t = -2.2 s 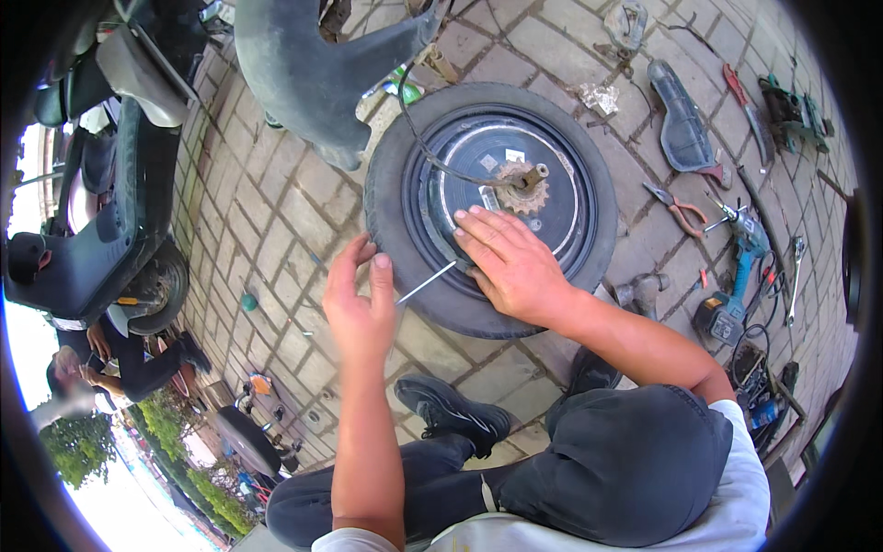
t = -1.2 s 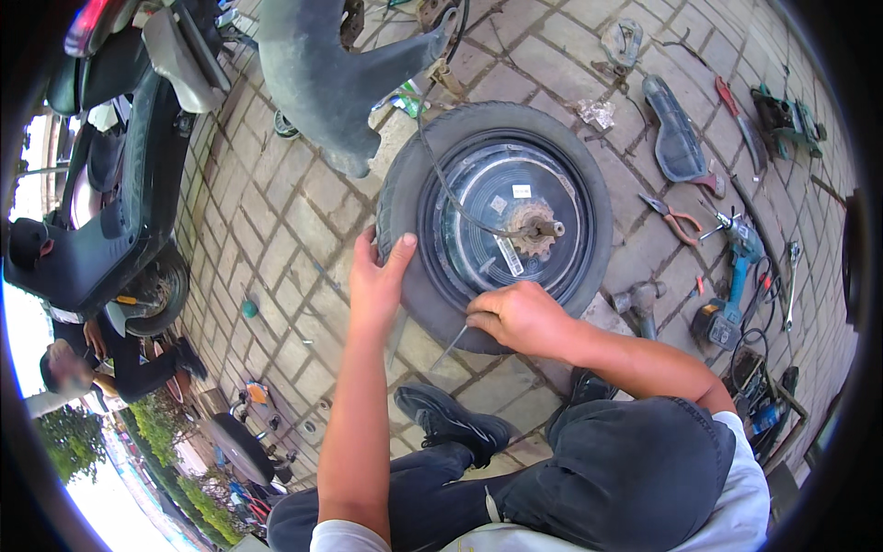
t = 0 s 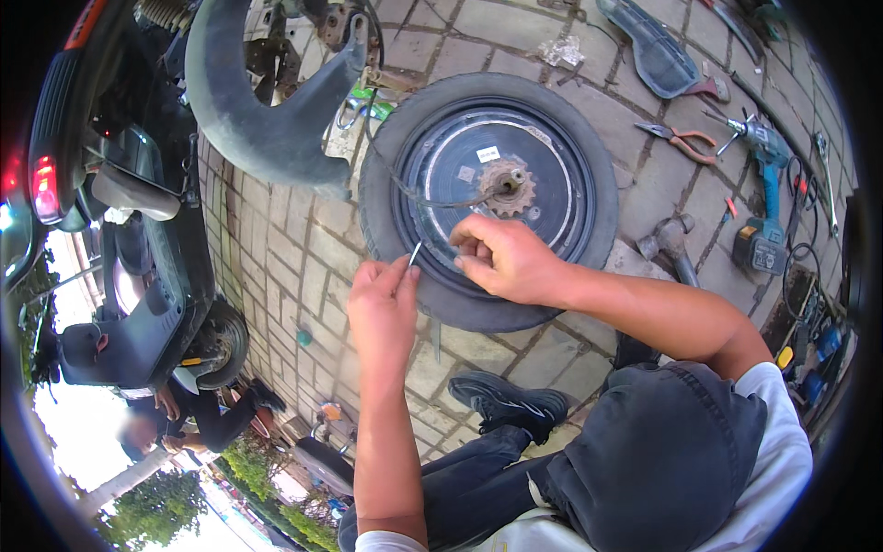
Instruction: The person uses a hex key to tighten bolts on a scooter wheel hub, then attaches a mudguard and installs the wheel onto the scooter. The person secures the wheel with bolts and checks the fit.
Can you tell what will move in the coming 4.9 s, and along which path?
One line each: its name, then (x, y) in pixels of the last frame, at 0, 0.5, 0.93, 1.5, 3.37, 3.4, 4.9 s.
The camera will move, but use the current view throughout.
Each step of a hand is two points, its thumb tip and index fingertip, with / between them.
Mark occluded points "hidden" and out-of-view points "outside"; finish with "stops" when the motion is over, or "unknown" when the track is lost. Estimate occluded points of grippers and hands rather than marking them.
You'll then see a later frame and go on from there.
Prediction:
silver hex key: (414, 257) (419, 265) (426, 267) (423, 265) (432, 291) (432, 291) hidden
left hand: (412, 271)/(404, 257) (419, 281)/(410, 268) (435, 281)/(427, 274) (425, 282)/(420, 273) (441, 335)/(381, 269) (440, 335)/(382, 268) (462, 282)/(433, 258)
right hand: (464, 263)/(461, 244) (465, 265)/(462, 245) (463, 265)/(460, 245) (464, 263)/(460, 244) (528, 217)/(536, 152) (524, 218)/(529, 152) (445, 303)/(434, 295)

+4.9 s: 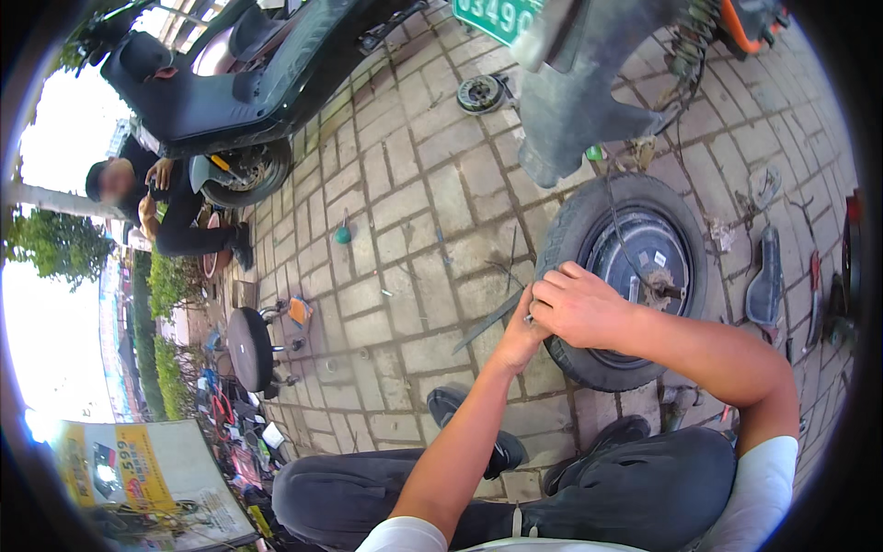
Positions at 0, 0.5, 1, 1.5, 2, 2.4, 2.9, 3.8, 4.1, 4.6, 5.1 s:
left hand: (560, 318)/(538, 281) (591, 303)/(554, 267) (596, 296)/(573, 268) (586, 301)/(568, 276) (581, 303)/(565, 273) (580, 289)/(566, 273) (585, 282)/(577, 266) (587, 281)/(571, 267) (588, 278)/(567, 266) (593, 290)/(549, 264) (588, 316)/(550, 277)
right hand: (550, 325)/(545, 312) (557, 299)/(552, 259) (553, 279)/(562, 255) (546, 288)/(555, 256) (549, 272)/(555, 253) (539, 289)/(552, 254) (542, 282)/(558, 257) (550, 254)/(546, 244) (548, 259)/(546, 244) (568, 270)/(567, 261) (543, 259)/(550, 254)

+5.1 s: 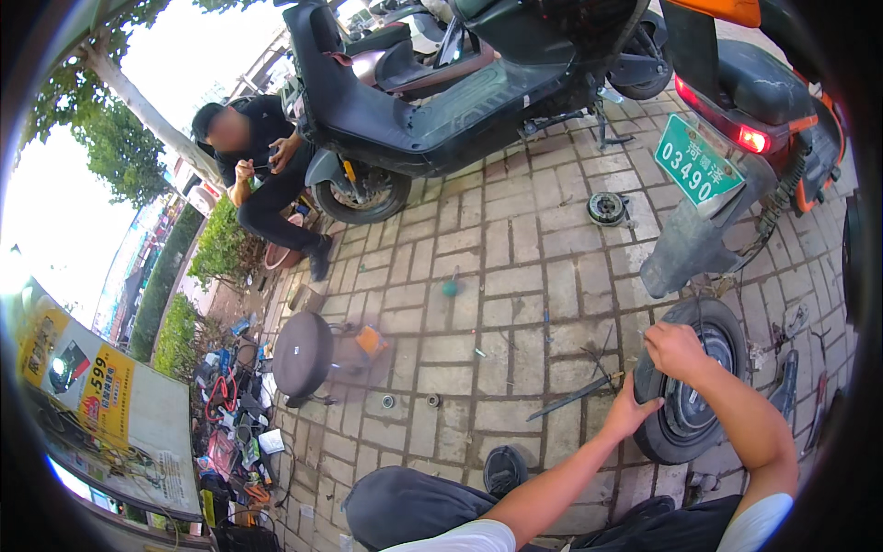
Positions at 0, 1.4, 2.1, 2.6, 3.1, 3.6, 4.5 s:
left hand: (663, 398)/(636, 367) (638, 354)/(622, 329) (639, 355)/(624, 331) (640, 354)/(623, 330) (643, 360)/(622, 334) (654, 356)/(632, 331) (648, 358)/(629, 333)
right hand: (650, 345)/(655, 343) (730, 363)/(729, 360) (732, 360)/(731, 356) (730, 339)/(728, 334) (714, 357)/(724, 343) (723, 362)/(736, 346) (717, 364)/(739, 342)

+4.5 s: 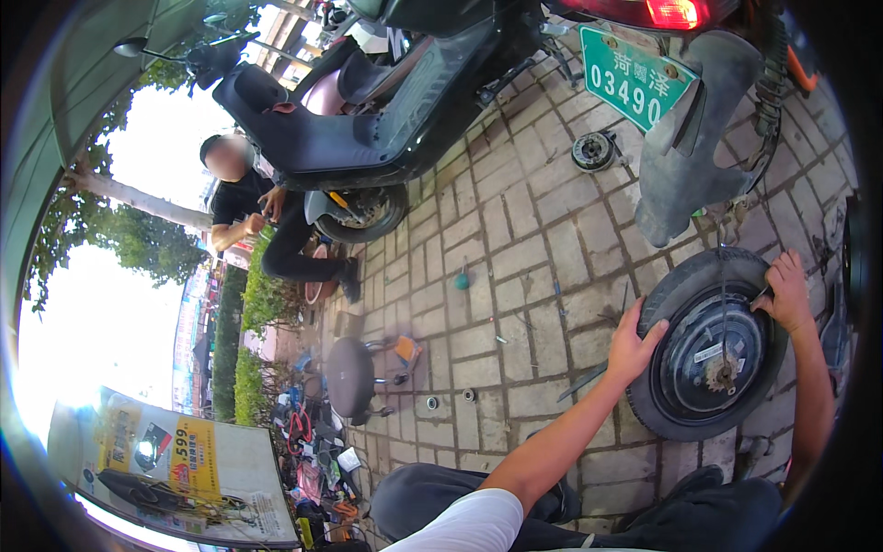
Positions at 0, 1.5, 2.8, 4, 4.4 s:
scooter wheel with hub motor: (706, 344) (711, 344) (711, 347) (706, 366) (708, 360)
left hand: (663, 323)/(641, 296) (667, 315)/(644, 288) (639, 328)/(646, 331) (712, 286)/(697, 280) (641, 282)/(633, 278)
right hand: (750, 311)/(773, 279) (784, 391)/(790, 388) (738, 363)/(750, 369) (707, 385)/(745, 322) (731, 379)/(776, 317)

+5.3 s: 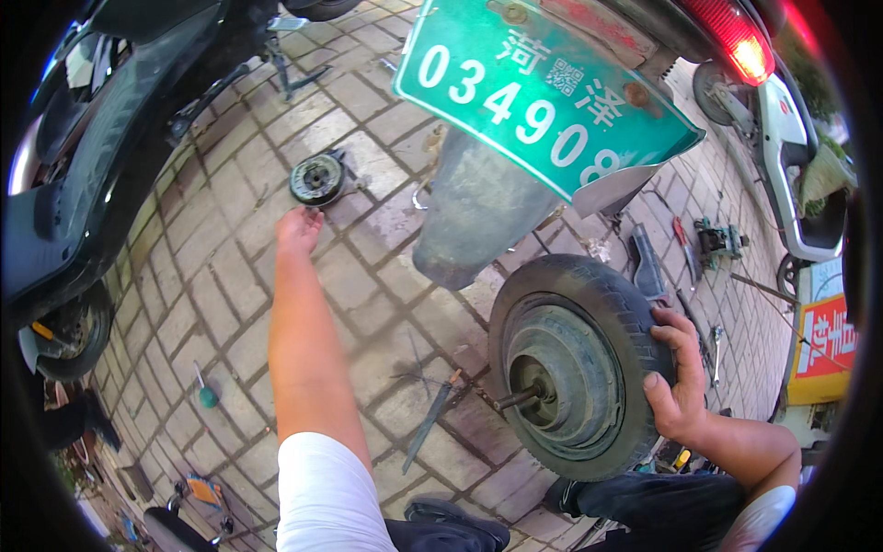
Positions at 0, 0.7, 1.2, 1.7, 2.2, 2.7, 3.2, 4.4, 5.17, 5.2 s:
scooter wheel with hub motor: (579, 367) (583, 373) (584, 407) (595, 416) (607, 417) (613, 407) (612, 401) (598, 391) (614, 422) (601, 418)
round drum brake plate: (317, 179) (302, 206) (439, 414) (486, 414) (536, 420) (540, 413) (554, 409) (554, 409) hidden hidden
left hand: (300, 206)/(303, 205) (290, 220)/(295, 224) (396, 406)/(395, 405) (436, 406)/(421, 402) (499, 409)/(465, 384) (508, 417)/(481, 337) (500, 424)/(471, 321) (523, 475)/(526, 437) (586, 415)/(527, 334) (588, 423)/(529, 338)
right hand: (645, 385)/(658, 333) (635, 385)/(650, 337) (593, 372)/(596, 333) (587, 357)/(584, 326) (597, 377)/(596, 350) (605, 384)/(608, 356) (613, 373)/(616, 344) (623, 337)/(624, 305) (599, 374)/(601, 345) (616, 347)/(616, 317)

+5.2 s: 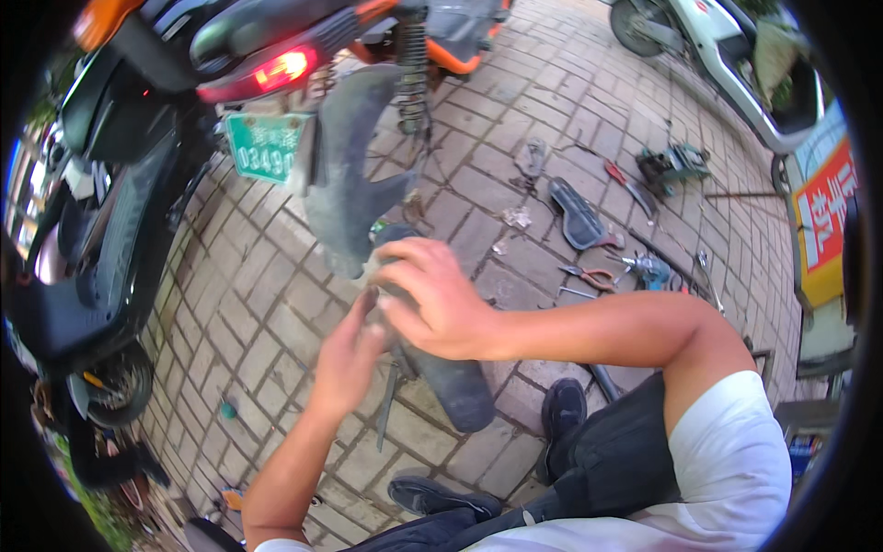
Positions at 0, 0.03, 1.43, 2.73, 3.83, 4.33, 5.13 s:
scooter wheel with hub motor: (433, 345) (432, 346) (420, 317) (414, 311) (413, 316) (412, 318) (407, 321)
small rusty axle adjuster: hidden hidden hidden (482, 305) (461, 310) (460, 312) (455, 315)
left hand: (405, 340)/(370, 290) (413, 349)/(366, 291) (413, 352)/(322, 314) (410, 337)/(323, 302) (407, 336)/(324, 298) (401, 339)/(320, 300) (384, 342)/(308, 301)
right hand: (385, 298)/(377, 275) (384, 273)/(379, 251) (432, 275)/(435, 289) (496, 318)/(492, 318) (473, 312)/(469, 302) (473, 323)/(469, 310) (468, 324)/(466, 315)

